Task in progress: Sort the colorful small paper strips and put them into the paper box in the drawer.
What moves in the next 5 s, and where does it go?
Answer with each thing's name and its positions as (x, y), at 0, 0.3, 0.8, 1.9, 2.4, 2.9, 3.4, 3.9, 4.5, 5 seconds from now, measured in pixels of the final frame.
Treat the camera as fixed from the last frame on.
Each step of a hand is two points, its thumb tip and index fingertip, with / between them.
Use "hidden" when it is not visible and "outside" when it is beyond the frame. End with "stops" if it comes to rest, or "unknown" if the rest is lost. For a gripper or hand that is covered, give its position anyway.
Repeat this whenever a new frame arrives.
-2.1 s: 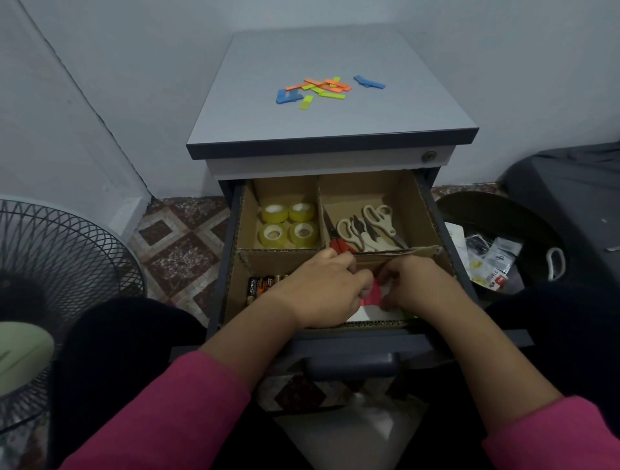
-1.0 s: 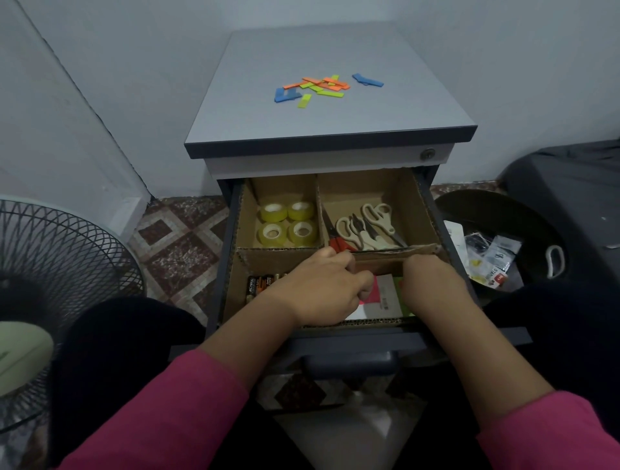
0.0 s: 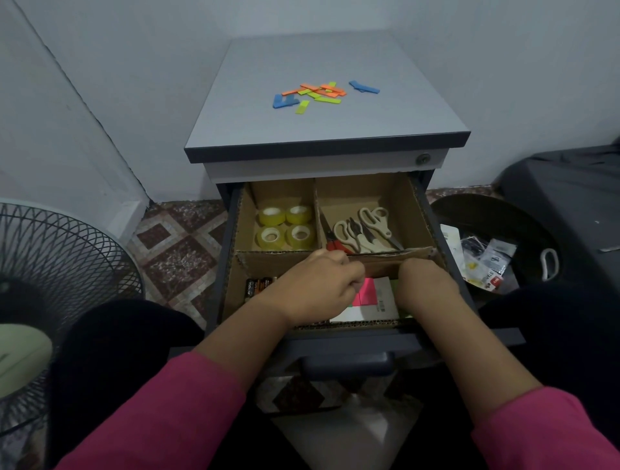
left hand: (352, 281)/(354, 285) (352, 283)/(355, 287) (351, 281)/(354, 286) (348, 280)/(354, 286) (349, 280)/(353, 287) (349, 283)/(355, 288) (362, 289)/(366, 286) stops
right hand: (406, 284)/(405, 283) (413, 279)/(409, 280) (411, 279)/(407, 283) (378, 301)/(377, 297) (376, 297)/(377, 299) (376, 294)/(379, 296) (377, 300)/(362, 281) (377, 300)/(362, 281) (379, 290)/(362, 278) (378, 297)/(362, 282)

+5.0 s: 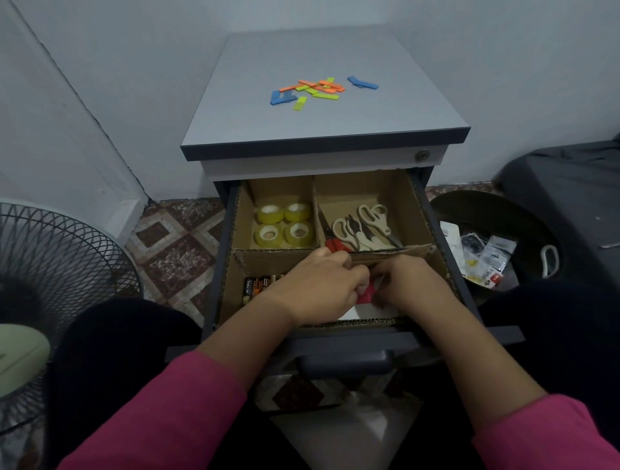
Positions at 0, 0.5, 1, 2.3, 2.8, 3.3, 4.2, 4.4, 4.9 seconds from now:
yellow paper strip: (300, 103) (300, 103) (300, 103) (300, 103) (301, 102) (313, 104) (310, 109) stops
yellow paper strip: (301, 88) (301, 88) (301, 88) (301, 88) (301, 88) (301, 88) (307, 72) (315, 96) (318, 87)
left hand: (356, 285)/(362, 288) (359, 279)/(359, 281) (357, 285)/(363, 292) (313, 131)/(322, 127) (292, 96)/(288, 90) (304, 94)/(308, 98) (301, 82)/(290, 86) (301, 98)/(296, 101) (301, 83)/(303, 84)
right hand: (377, 296)/(361, 280) (380, 289)/(366, 278) (380, 288)/(382, 295) (349, 131)/(345, 135) (342, 91)/(343, 93) (340, 93)/(333, 101) (359, 73)/(354, 88) stops

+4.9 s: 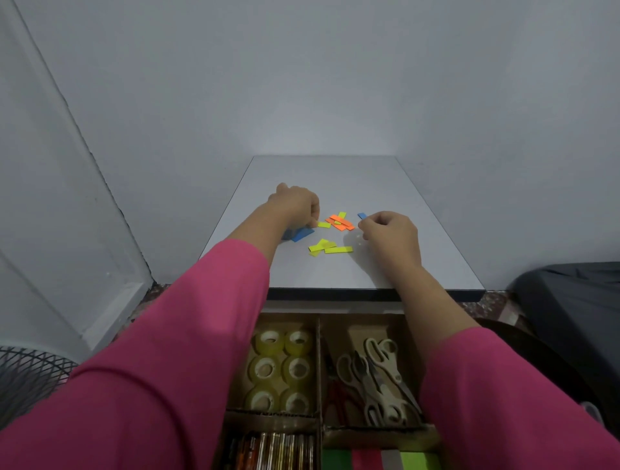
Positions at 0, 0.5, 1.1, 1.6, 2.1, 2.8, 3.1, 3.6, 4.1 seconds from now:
yellow paper strip: (319, 247) (319, 247) (327, 245) (327, 244) (328, 246) (325, 247) (348, 317) (342, 378) hidden
yellow paper strip: (338, 250) (338, 250) (338, 250) (338, 250) (338, 250) (349, 255) (389, 369) hidden hidden
yellow paper strip: (324, 225) (330, 239) hidden hidden hidden hidden hidden hidden hidden
yellow paper strip: (341, 215) (341, 215) (341, 215) (343, 214) (339, 245) hidden hidden hidden hidden
left hand: (313, 219)/(315, 218) (319, 246)/(317, 245) (326, 240)/(319, 232) (325, 243)/(320, 237) (322, 244)/(319, 242) (315, 248)/(318, 242) (342, 324)/(345, 318) (334, 389)/(337, 378) outside
right hand: (368, 222)/(364, 234) (369, 225)/(365, 234) (353, 210)/(337, 206) (357, 203)/(354, 203) (353, 246)/(348, 242) (356, 259)/(352, 254) (400, 381)/(399, 382) outside (486, 438)/(465, 438)

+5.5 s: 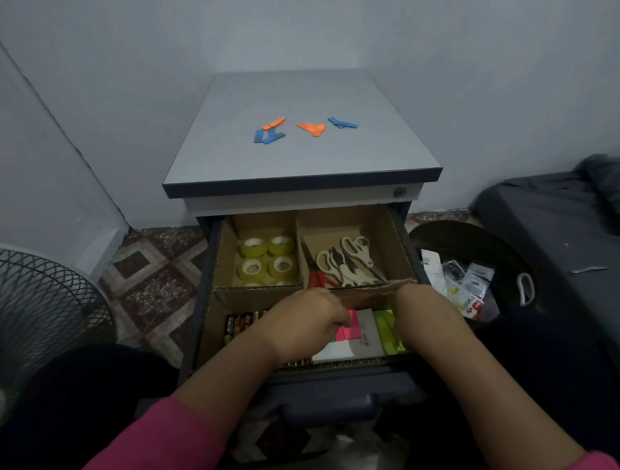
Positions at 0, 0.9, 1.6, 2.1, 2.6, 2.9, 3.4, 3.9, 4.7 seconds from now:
yellow paper strip: (386, 331) (366, 322) (363, 323) stops
yellow paper strip: (395, 339) hidden hidden hidden hidden hidden hidden (371, 327) (369, 324)
left hand: (338, 316)/(354, 317) (336, 314)/(369, 313) (337, 316)/(365, 314) (334, 315)/(367, 312) (334, 315)/(367, 311) (333, 316)/(367, 310) (332, 315)/(367, 311) (333, 315)/(367, 307) (336, 319)/(365, 314)
right hand: (404, 311)/(400, 316) (374, 315)/(377, 324) (372, 325)/(357, 311) (393, 316)/(387, 322) (392, 316)/(392, 326) (392, 316)/(389, 321) (398, 313)/(398, 322) (388, 312)/(382, 322) (378, 323)/(361, 308)

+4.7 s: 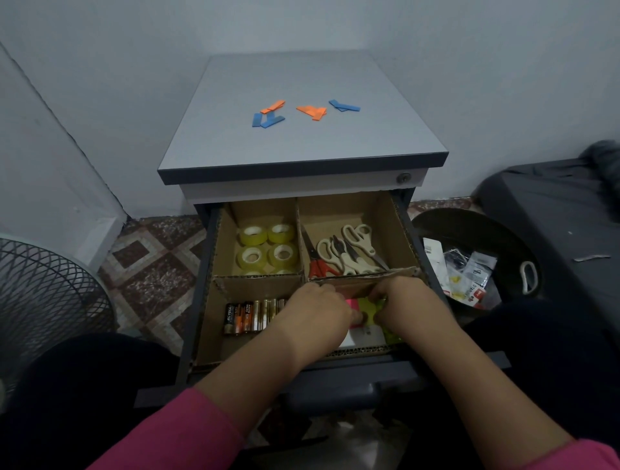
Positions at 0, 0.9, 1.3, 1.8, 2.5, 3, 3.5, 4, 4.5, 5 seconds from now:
yellow paper strip: hidden hidden hidden (384, 323) (344, 333) (317, 341) stops
left hand: (338, 307)/(367, 303) (305, 242)/(319, 234) (306, 242)/(320, 236) stops
right hand: (381, 312)/(362, 296) (391, 303)/(387, 309) (391, 305)/(388, 310) (388, 307)/(385, 317) (317, 342)/(322, 320) (400, 300)/(396, 300) (396, 305)/(390, 309) (398, 311)/(393, 317) (334, 335)/(331, 325) (330, 327)/(332, 320)

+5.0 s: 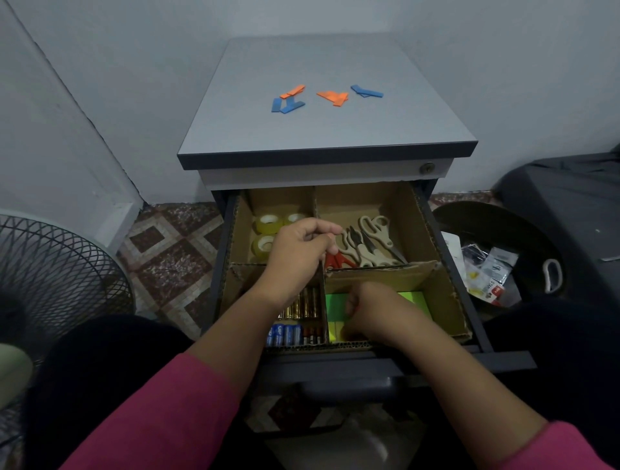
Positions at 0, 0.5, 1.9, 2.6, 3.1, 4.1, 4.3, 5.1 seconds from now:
left hand: (328, 234)/(343, 228) (328, 235)/(343, 228) (328, 233)/(344, 229) (366, 303)/(384, 302) (366, 306)/(383, 305) (364, 303)/(387, 299) (365, 303)/(389, 300) (322, 232)/(336, 229)
right hand: (346, 318)/(347, 311) (413, 294)/(410, 299) (392, 300)/(388, 295) (385, 320)/(373, 291) (385, 314)/(371, 289) (401, 303)/(388, 295) (401, 300)/(388, 292) (345, 331)/(346, 328)

